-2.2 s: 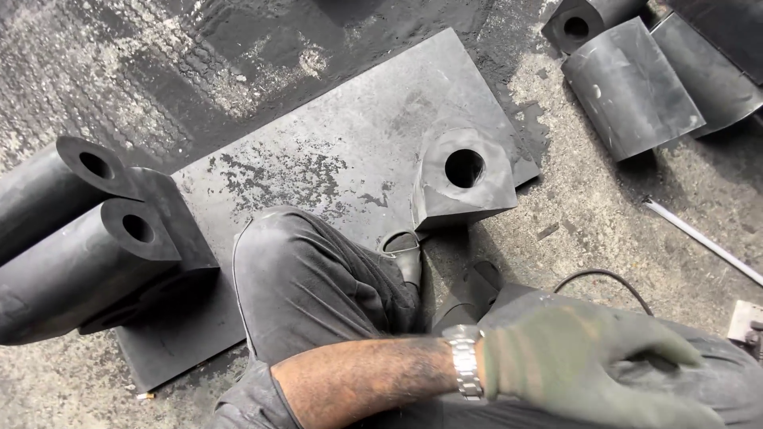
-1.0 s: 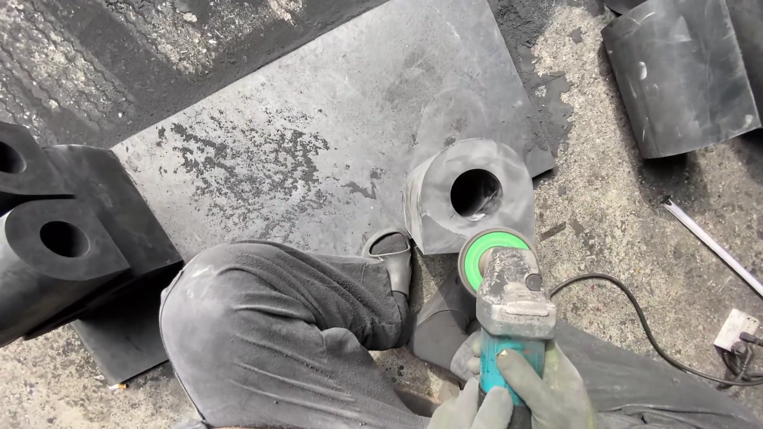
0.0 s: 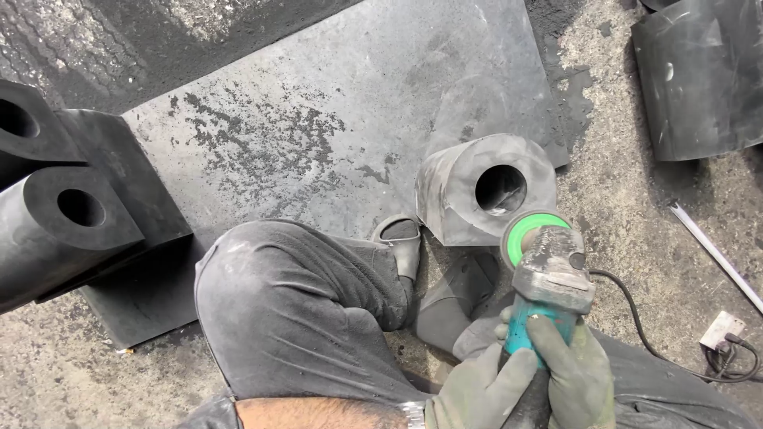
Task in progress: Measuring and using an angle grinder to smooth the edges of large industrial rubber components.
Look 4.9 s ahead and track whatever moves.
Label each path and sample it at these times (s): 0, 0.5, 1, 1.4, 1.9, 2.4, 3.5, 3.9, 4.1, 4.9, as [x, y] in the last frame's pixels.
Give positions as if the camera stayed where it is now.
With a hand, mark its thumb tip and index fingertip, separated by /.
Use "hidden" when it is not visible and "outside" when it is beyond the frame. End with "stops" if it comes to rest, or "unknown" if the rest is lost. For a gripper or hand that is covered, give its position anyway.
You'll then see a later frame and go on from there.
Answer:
teal angle grinder with green disc: [550, 296] [541, 295] [523, 285] [538, 293] [518, 288] [505, 275] [529, 301] [536, 302] [569, 308] [518, 293]
left hand: [524, 366]/[526, 356] [524, 382]/[525, 355] [518, 369]/[519, 345] [521, 386]/[525, 362] [521, 382]/[520, 356] [511, 364]/[504, 340] [522, 389]/[525, 364] [525, 394]/[533, 369] [533, 399]/[544, 373] [512, 371]/[508, 346]
right hand: [538, 317]/[522, 304] [525, 321]/[515, 306] [509, 314]/[504, 294] [521, 320]/[514, 302] [508, 315]/[501, 299] [495, 301]/[492, 287] [520, 328]/[514, 308] [527, 330]/[521, 305] [550, 331]/[536, 313] [509, 323]/[507, 305]

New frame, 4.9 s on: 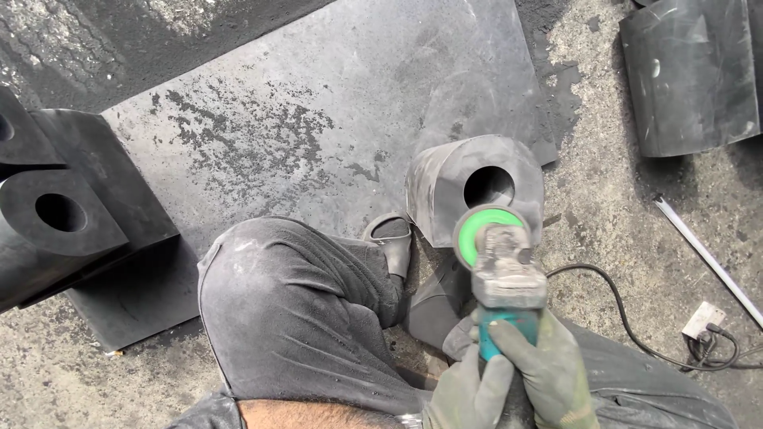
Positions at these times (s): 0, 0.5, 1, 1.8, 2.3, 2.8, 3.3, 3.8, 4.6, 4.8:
teal angle grinder with green disc: [509, 293] [528, 292] [533, 290] [540, 293] [516, 296] [519, 303] [496, 306] [494, 312] [596, 318] [588, 314]
left hand: [502, 369]/[498, 344] [521, 362]/[509, 342] [518, 374]/[514, 351] [525, 380]/[524, 353] [512, 384]/[516, 360] [512, 397]/[518, 374] [501, 393]/[500, 371] [506, 396]/[507, 369] [567, 414]/[534, 364] outside/[541, 388]
right hand: [500, 323]/[498, 305] [512, 317]/[506, 302] [515, 316]/[509, 298] [525, 317]/[512, 301] [504, 324]/[500, 302] [510, 334]/[504, 312] [493, 338]/[491, 319] [491, 344]/[492, 321] [585, 342]/[567, 314] [563, 344]/[560, 326]

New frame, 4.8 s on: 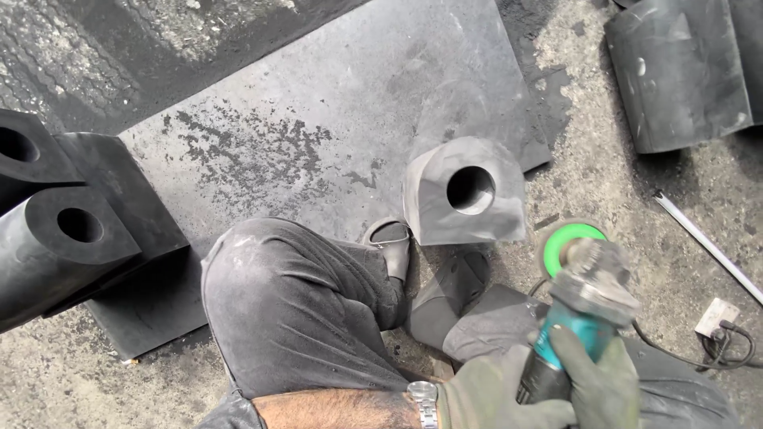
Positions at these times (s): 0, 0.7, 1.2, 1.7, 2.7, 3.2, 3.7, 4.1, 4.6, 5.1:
teal angle grinder with green disc: [587, 303] [445, 310] [453, 311] [462, 319] [512, 322] [517, 315] [510, 296] [491, 292] [507, 280] [512, 289]
left hand: [566, 425]/[540, 377] [441, 387]/[445, 357] [454, 392]/[459, 359] [450, 399]/[462, 368] [485, 403]/[507, 378] [492, 396]/[510, 367] [486, 383]/[504, 354] [481, 378]/[490, 343] [497, 363]/[501, 341] [494, 381]/[506, 356]
right hand: [563, 333]/[562, 317] [438, 350]/[457, 307] [452, 354]/[467, 306] [461, 360]/[480, 312] [495, 353]/[506, 327] [495, 344]/[512, 325] [490, 333]/[501, 312] [479, 329]/[489, 302] [492, 324]/[502, 300] [497, 329]/[514, 313]

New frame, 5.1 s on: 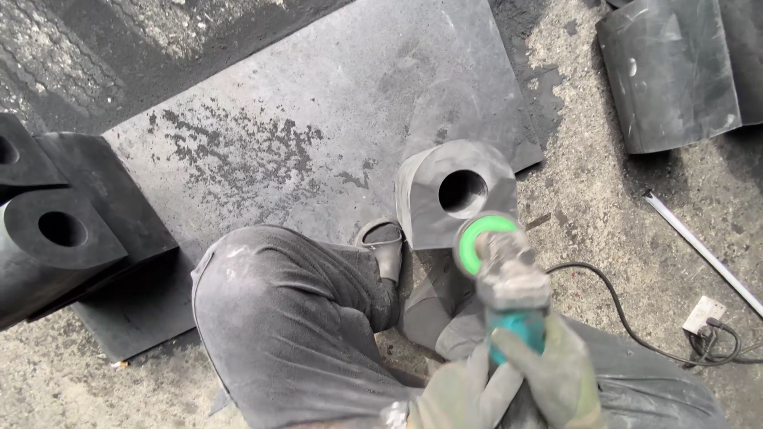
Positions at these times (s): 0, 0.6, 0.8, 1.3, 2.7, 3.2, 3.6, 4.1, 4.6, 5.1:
teal angle grinder with green disc: [514, 294] [505, 296] [541, 295] [590, 306] [475, 286] [472, 287] [481, 287] [474, 284] [478, 278] [483, 260]
D-shaped rubber block with hole: [458, 198] [458, 198] [458, 198] [458, 198] [444, 167] [443, 169] [443, 169] [441, 169] [446, 171] [453, 168]
left hand: [499, 388]/[510, 362] [490, 385]/[500, 363] [516, 391]/[530, 370] [536, 350]/[497, 323] [439, 109]/[445, 106] [439, 110]/[438, 112] [437, 112]/[437, 113] [435, 115]/[436, 114] [427, 128]/[425, 123] [424, 130]/[417, 120]
right hand: [499, 335]/[516, 319] [486, 334]/[498, 313] [521, 332]/[534, 323] [566, 338]/[562, 319] [456, 323]/[487, 281] [460, 322]/[490, 277] [468, 323]/[495, 279] [463, 321]/[489, 275] [472, 316]/[493, 272] [469, 294]/[489, 256]

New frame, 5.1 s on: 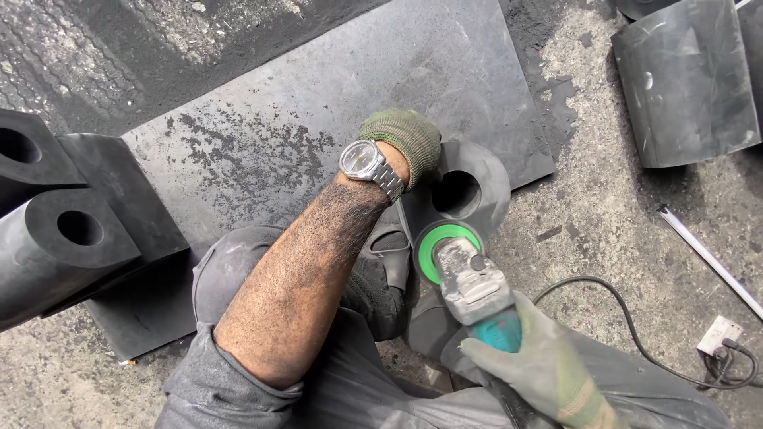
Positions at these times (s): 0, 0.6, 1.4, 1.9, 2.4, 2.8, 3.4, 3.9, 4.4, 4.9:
teal angle grinder with green disc: [480, 300] [523, 285] [589, 284] [495, 315] [508, 305] [524, 297] [490, 328] [491, 329] [510, 321] [511, 320]
left hand: [425, 160]/[419, 148] [421, 156]/[419, 153] [440, 161]/[433, 154] [439, 149]/[436, 136] [437, 142]/[435, 131] [443, 139]/[448, 131] [446, 138]/[447, 130] [443, 134]/[446, 130] [443, 133]/[444, 126] [443, 132]/[442, 125]
right hand: [464, 338]/[488, 295] [499, 330]/[523, 300] [562, 321]/[570, 307] [481, 358]/[515, 300] [489, 345]/[517, 299] [501, 340]/[524, 296] [480, 370]/[504, 320] [491, 365]/[516, 313] [489, 366]/[517, 312] [487, 361]/[521, 307]

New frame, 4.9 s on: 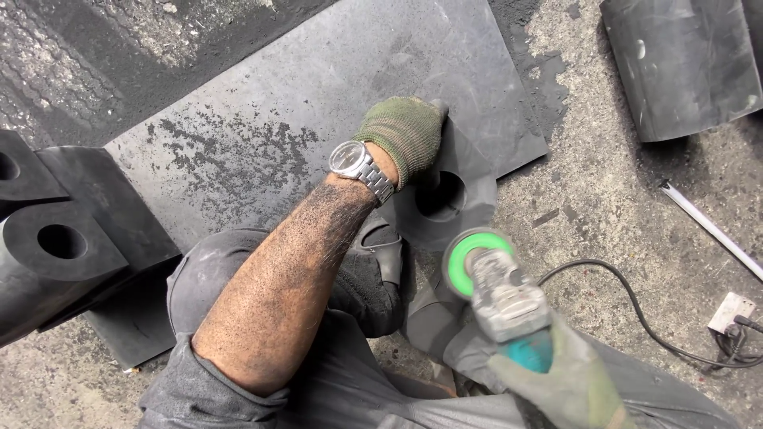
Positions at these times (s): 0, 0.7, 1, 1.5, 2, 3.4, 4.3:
teal angle grinder with green disc: [513, 315] [487, 314] [471, 315] [480, 313] [480, 320] [509, 299] [499, 312]
left hand: [432, 123]/[432, 116] [433, 126]/[433, 121] [434, 127]/[432, 121] [438, 139]/[434, 124] [439, 148]/[434, 125] [434, 147]/[438, 147] [440, 145]/[435, 146]
right hand: [488, 359]/[524, 300] [468, 362]/[500, 313] [460, 360]/[488, 304] [471, 359]/[499, 305] [473, 365]/[496, 316] [493, 350]/[524, 294] [488, 360]/[510, 301]

